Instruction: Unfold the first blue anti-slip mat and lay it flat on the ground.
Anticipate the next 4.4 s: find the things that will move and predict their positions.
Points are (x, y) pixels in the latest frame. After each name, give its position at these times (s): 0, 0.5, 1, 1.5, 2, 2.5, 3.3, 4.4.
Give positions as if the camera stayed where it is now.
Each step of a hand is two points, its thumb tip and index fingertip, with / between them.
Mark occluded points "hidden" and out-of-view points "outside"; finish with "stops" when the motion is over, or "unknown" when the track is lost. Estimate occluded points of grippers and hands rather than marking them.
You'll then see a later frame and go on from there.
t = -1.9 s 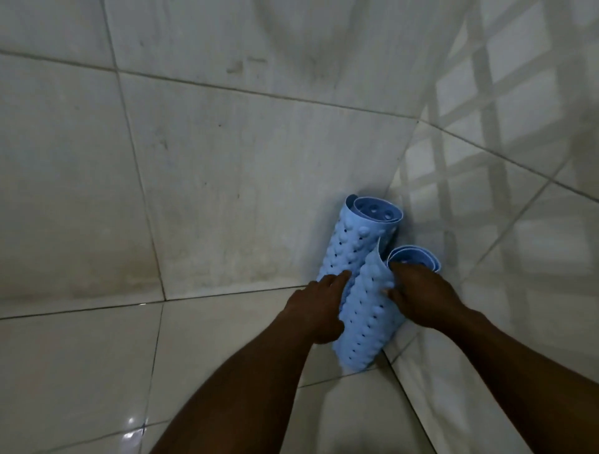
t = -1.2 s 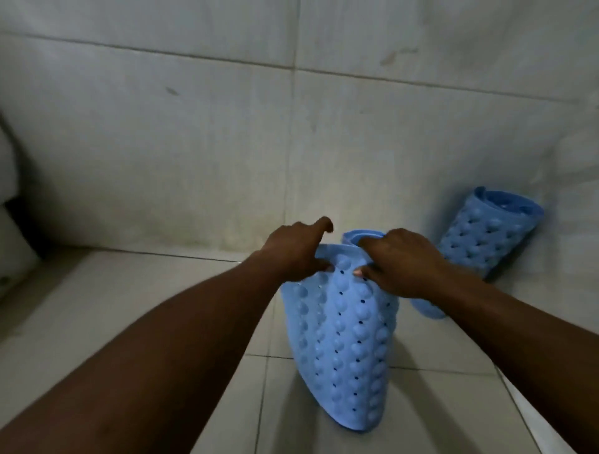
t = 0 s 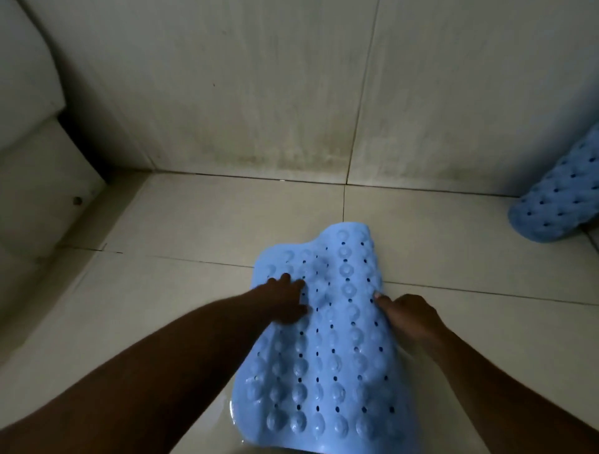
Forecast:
blue anti-slip bath mat: (328, 337) (349, 336) (349, 335) (351, 333) (355, 326) (357, 318) (370, 319) (379, 318)
left hand: (309, 307)/(300, 277) (320, 308)/(304, 277) (350, 339)/(332, 299) (350, 336)/(330, 294) (340, 326)/(321, 286) (327, 315)/(308, 278) (372, 353)/(353, 306) (373, 357)/(350, 310)
right hand: (373, 293)/(392, 314) (368, 304)/(414, 301) (414, 279)/(410, 300) (415, 288)/(416, 305) (412, 295)/(420, 292) (435, 297)/(460, 291) (466, 295)/(509, 270) (435, 351)/(469, 321)

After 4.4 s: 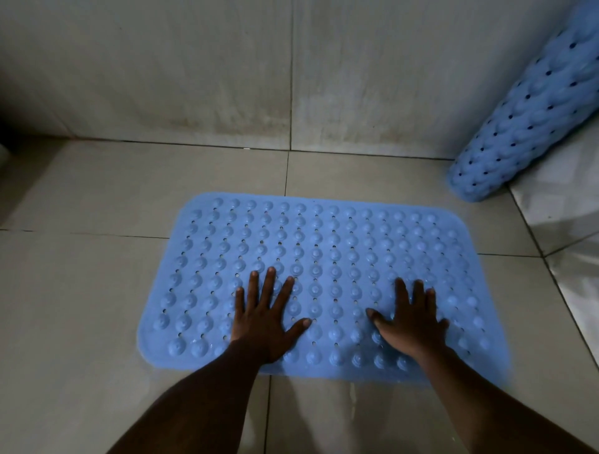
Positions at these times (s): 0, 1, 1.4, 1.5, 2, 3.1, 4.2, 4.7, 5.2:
left hand: (307, 317)/(288, 275) (306, 316)/(287, 275) (347, 252)/(336, 220) (364, 242)/(356, 210) (376, 244)/(366, 214) (372, 251)/(362, 221) (241, 236)/(228, 215) stops
right hand: (368, 307)/(401, 277) (374, 304)/(400, 278) (397, 252)/(419, 231) (399, 240)/(420, 220) (398, 229)/(419, 212) (391, 240)/(412, 222) (269, 227)/(289, 204) (269, 228)/(289, 206) (270, 232)/(287, 207)

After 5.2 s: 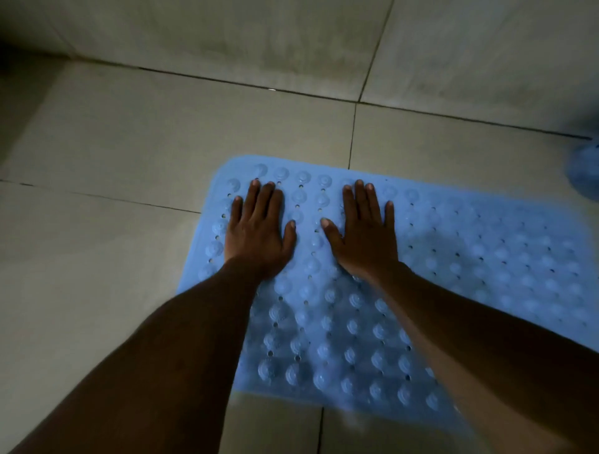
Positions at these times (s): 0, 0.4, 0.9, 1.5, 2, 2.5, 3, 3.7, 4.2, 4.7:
left hand: (291, 221)/(273, 189) (383, 297)/(371, 252) (487, 329)/(483, 285) (479, 333)/(478, 286) (483, 334)/(479, 286) (471, 342)/(469, 298) (304, 300)/(299, 257) (295, 305)/(288, 261) (296, 305)/(290, 261) (304, 303)/(293, 255)
right hand: (328, 219)/(351, 186) (455, 316)/(473, 279) (533, 327)/(559, 302) (525, 326)/(562, 301) (523, 325)/(562, 299) (515, 324)/(548, 303) (351, 288)/(375, 255) (338, 282)/(359, 252) (335, 283)/(357, 252) (349, 302)/(363, 263)

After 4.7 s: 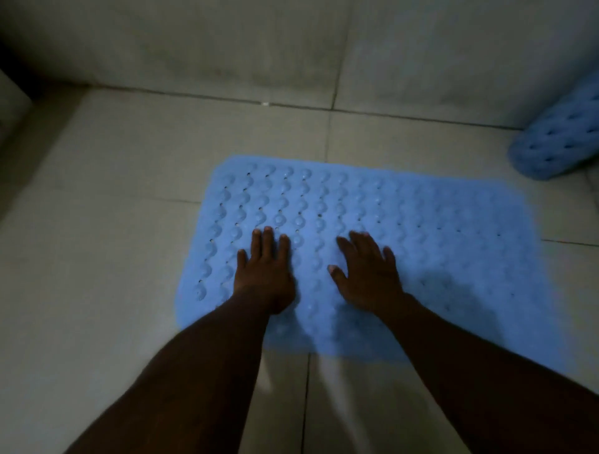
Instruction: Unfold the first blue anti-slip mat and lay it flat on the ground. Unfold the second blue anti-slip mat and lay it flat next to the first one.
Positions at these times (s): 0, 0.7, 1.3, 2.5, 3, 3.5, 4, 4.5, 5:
blue anti-slip bath mat: (562, 131) outside outside (374, 179) (385, 187) (402, 195) (409, 208) (412, 214) (335, 373)
left hand: (292, 269)/(282, 232) outside outside (385, 48)/(383, 11) (391, 88)/(398, 62) (360, 126)/(385, 98) (334, 199)/(355, 172) (385, 261)/(389, 208) (299, 357)/(306, 297)
right hand: (330, 266)/(341, 236) outside outside (439, 32)/(457, 8) (464, 79)/(483, 59) (492, 149)/(532, 125) (515, 239)/(510, 196) outside outside

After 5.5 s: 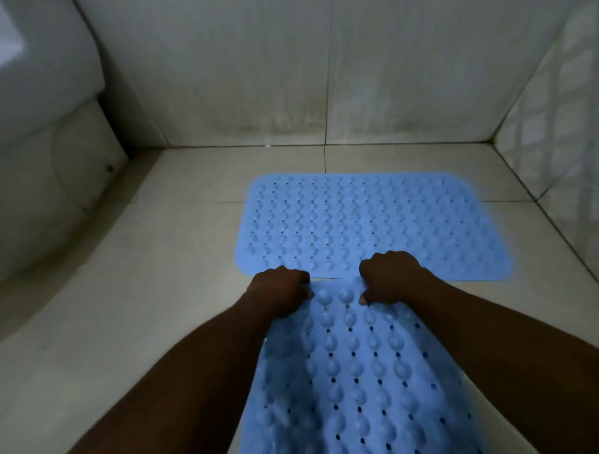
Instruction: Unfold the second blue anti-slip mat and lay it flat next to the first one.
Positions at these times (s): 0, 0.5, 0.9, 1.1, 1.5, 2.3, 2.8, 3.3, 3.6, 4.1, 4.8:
blue anti-slip bath mat: (356, 374) (364, 395) (350, 392) (345, 390) (347, 393) (357, 392) (358, 386) (358, 385) (355, 382) (361, 380) (356, 380)
left hand: (312, 291)/(304, 286) (317, 336)/(307, 300) (301, 326)/(292, 290) (320, 336)/(306, 296) (346, 359)/(329, 316) (345, 361)/(322, 319) (355, 353)/(332, 310) (392, 369)/(372, 321) (393, 366)/(372, 320) (395, 359)/(372, 316) (425, 371)/(412, 328)
right hand: (358, 302)/(368, 277) (350, 301)/(365, 290) (372, 298)/(413, 288) (392, 292)/(429, 305) (397, 296)/(417, 319) (425, 307)/(435, 316) (433, 313)/(481, 311) (465, 313)/(520, 313) (470, 319)/(510, 317) (491, 316)/(558, 298) (469, 359)/(497, 337)

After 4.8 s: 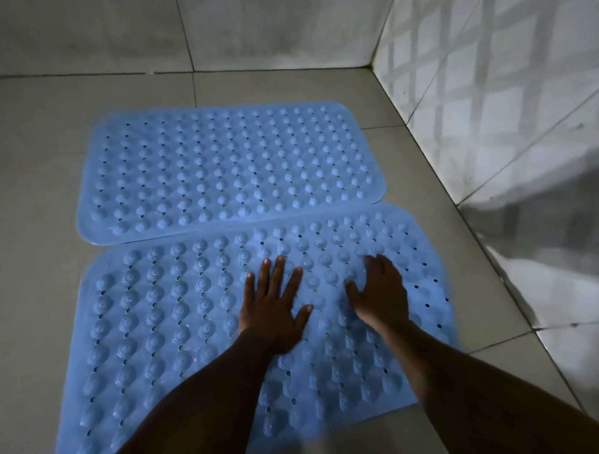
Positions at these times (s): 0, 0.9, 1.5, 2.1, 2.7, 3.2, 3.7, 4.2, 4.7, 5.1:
blue anti-slip bath mat: (262, 323) (258, 326) (263, 326) (272, 313) stops
left hand: (309, 302)/(296, 264) (312, 304)/(299, 267) (300, 310)/(291, 272) (312, 275)/(301, 239) (328, 250)/(323, 218) (326, 253)/(323, 224) (327, 250)/(325, 223) (330, 247)/(321, 222) (252, 269)/(245, 237) (181, 282)/(166, 249)
right hand: (347, 280)/(370, 255) (368, 290)/(397, 272) (349, 291)/(383, 273) (355, 255)/(377, 235) (349, 225)/(369, 211) (352, 225)/(369, 219) (351, 227)/(366, 222) (350, 226)/(367, 219) (298, 248)/(312, 227) (224, 262)/(235, 232)

